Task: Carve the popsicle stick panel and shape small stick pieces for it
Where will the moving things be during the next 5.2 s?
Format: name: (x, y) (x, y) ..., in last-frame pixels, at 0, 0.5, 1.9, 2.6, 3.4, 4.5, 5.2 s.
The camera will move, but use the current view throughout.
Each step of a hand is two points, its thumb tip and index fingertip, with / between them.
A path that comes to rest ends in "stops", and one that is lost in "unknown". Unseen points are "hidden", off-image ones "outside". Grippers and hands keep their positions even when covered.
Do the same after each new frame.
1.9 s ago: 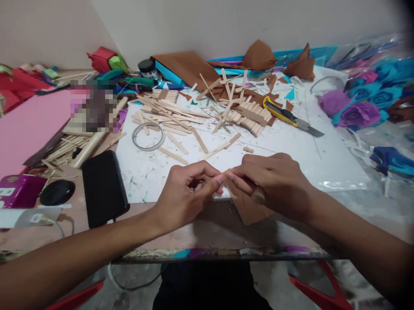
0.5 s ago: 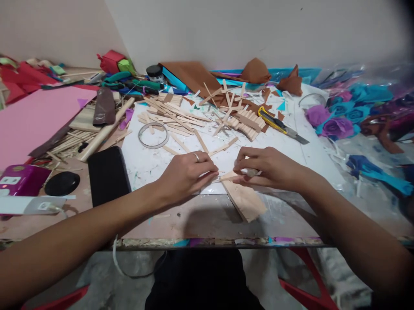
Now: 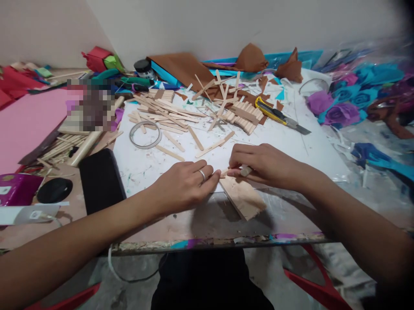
wooden-handled carving knife: (245, 171) (246, 167) (243, 174) (240, 186) (240, 188) (239, 187) (260, 191)
thin popsicle stick piece: (224, 173) (224, 171) (223, 169) (221, 181) (221, 185) (218, 184) (221, 181)
left hand: (212, 179)/(219, 176) (213, 178)/(217, 175) (223, 180)/(221, 191) (226, 173)/(217, 175) (226, 175)/(217, 178) (230, 174)/(213, 176) (229, 176)/(218, 178)
right hand: (231, 175)/(235, 172) (234, 172)/(235, 173) (225, 183)/(234, 186) (229, 190)/(230, 189) (226, 196)/(229, 195) (227, 189)/(230, 191) (232, 180)/(239, 186)

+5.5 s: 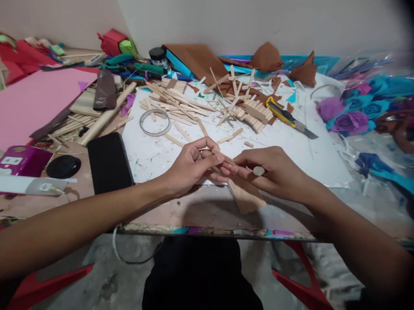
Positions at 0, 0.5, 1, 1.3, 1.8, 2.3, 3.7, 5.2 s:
wooden-handled carving knife: (258, 171) (263, 165) (271, 164) (289, 152) (269, 165) (267, 179) (256, 215) (267, 168)
thin popsicle stick piece: (232, 163) (237, 169) (234, 174) (240, 173) (240, 190) (246, 205) (235, 202) (232, 157)
left hand: (230, 158)/(219, 159) (228, 178)/(223, 181) (229, 178)/(222, 185) (232, 181)/(227, 184) (232, 192)/(223, 196) (232, 196)/(217, 203) (230, 197)/(212, 201) (234, 174)/(228, 186)
right hand: (235, 171)/(235, 173) (236, 172)/(234, 179) (239, 175)/(239, 185) (247, 164)/(246, 174) (247, 189)/(239, 195) (236, 194)/(238, 202) (238, 188)/(232, 200) (230, 171)/(233, 173)

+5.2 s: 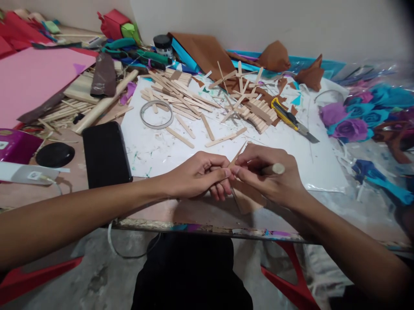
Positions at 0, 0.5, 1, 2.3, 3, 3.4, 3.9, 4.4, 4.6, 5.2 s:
wooden-handled carving knife: (273, 170) (264, 180) (256, 188) (258, 192) (266, 177) (274, 168) (276, 175) (278, 174) (272, 168) (271, 181)
left hand: (237, 173)/(231, 185) (232, 173)/(226, 187) (234, 179)/(224, 192) (232, 174)/(228, 186) (233, 170)/(231, 182) (235, 168)/(234, 178) (241, 175)/(231, 189) (238, 169)/(230, 182) (236, 172)/(230, 183) (234, 173)/(227, 186)
right hand: (233, 170)/(237, 173) (235, 175)/(236, 171) (238, 179)/(239, 177) (237, 179)/(233, 177) (234, 167)/(234, 169) (234, 166)/(237, 163) (236, 179)/(240, 179) (237, 171)/(241, 172) (236, 168)/(239, 171) (235, 172)/(235, 172)

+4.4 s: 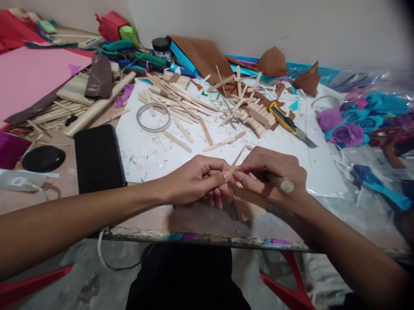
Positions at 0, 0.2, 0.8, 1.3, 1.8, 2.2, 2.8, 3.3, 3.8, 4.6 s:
wooden-handled carving knife: (279, 182) (273, 175) (272, 189) (271, 198) (262, 192) (252, 195) (254, 190) (248, 205) (273, 177) (268, 194)
thin popsicle stick piece: (236, 161) (238, 163) (237, 162) (237, 166) (235, 166) (235, 163) (232, 173) (237, 165) (241, 161) (240, 158)
left hand: (238, 176)/(230, 189) (236, 178)/(229, 190) (233, 180)/(227, 193) (230, 183)/(222, 196) (228, 182)/(221, 195) (228, 181)/(222, 194) (231, 185)/(222, 199) (233, 180)/(227, 194) (236, 177)/(233, 190) (240, 179)/(237, 188)
right hand: (237, 177)/(241, 179) (236, 175)/(239, 178) (235, 179)/(234, 179) (236, 183)/(234, 183) (236, 181)/(236, 181) (236, 179)/(235, 179) (236, 189)/(241, 184) (241, 181)/(242, 187) (240, 172)/(243, 180) (241, 177)/(241, 175)

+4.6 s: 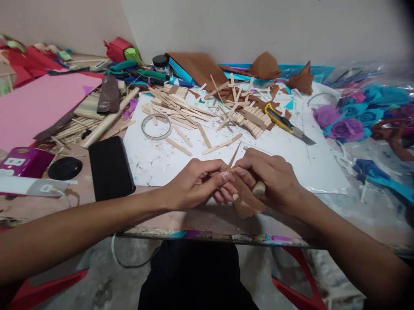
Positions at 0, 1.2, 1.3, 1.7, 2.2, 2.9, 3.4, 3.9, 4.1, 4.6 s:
wooden-handled carving knife: (259, 189) (280, 168) (337, 149) (267, 181) (248, 170) (243, 131) stops
flat wooden popsicle stick panel: (247, 199) (247, 199) (247, 199) (247, 199) (247, 199) (240, 205) (242, 190) stops
thin popsicle stick piece: (234, 158) (237, 163) (231, 153) (230, 167) (220, 145) (210, 127) (226, 159) (226, 161) (226, 161) (225, 157)
left hand: (234, 177)/(233, 185) (223, 172)/(226, 172) (214, 162)/(215, 161) (213, 167)/(226, 155) (214, 146)/(209, 150) (200, 134)/(199, 136) (213, 163)/(213, 167) (218, 164)/(216, 167) stops
right hand: (236, 175)/(235, 173) (252, 163)/(256, 174) (279, 143)/(279, 159) (237, 177)/(237, 171) (233, 165)/(230, 147) (210, 183)/(212, 185) (249, 141)/(246, 136) (236, 152)/(239, 151) (237, 150)/(241, 149) (237, 152)/(243, 152)

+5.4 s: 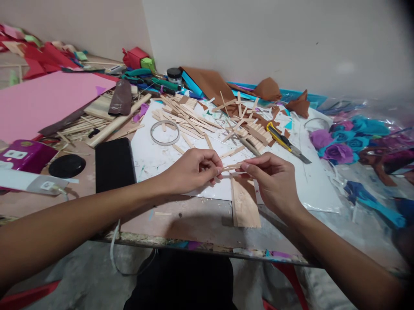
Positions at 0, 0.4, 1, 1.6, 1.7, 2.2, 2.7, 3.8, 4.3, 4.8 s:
thin popsicle stick piece: (232, 168) (231, 167) (231, 167) (235, 168) (234, 169) (231, 181) (232, 173) (237, 180) (229, 178) (231, 171)
left hand: (224, 171)/(222, 174) (223, 170)/(220, 172) (222, 169)/(220, 172) (229, 171)/(225, 174) (230, 173)/(225, 176) (230, 185)/(224, 186) (229, 180)/(224, 178) (229, 188)/(221, 184) (228, 183)/(218, 182) (229, 174)/(223, 177)
right hand: (242, 165)/(247, 165) (241, 165)/(245, 164) (242, 168)/(240, 166) (241, 171)/(236, 167) (240, 172)/(234, 168) (235, 181)/(230, 183) (243, 177)/(235, 177) (237, 181)/(230, 182) (235, 181)/(233, 181) (235, 177)/(231, 176)

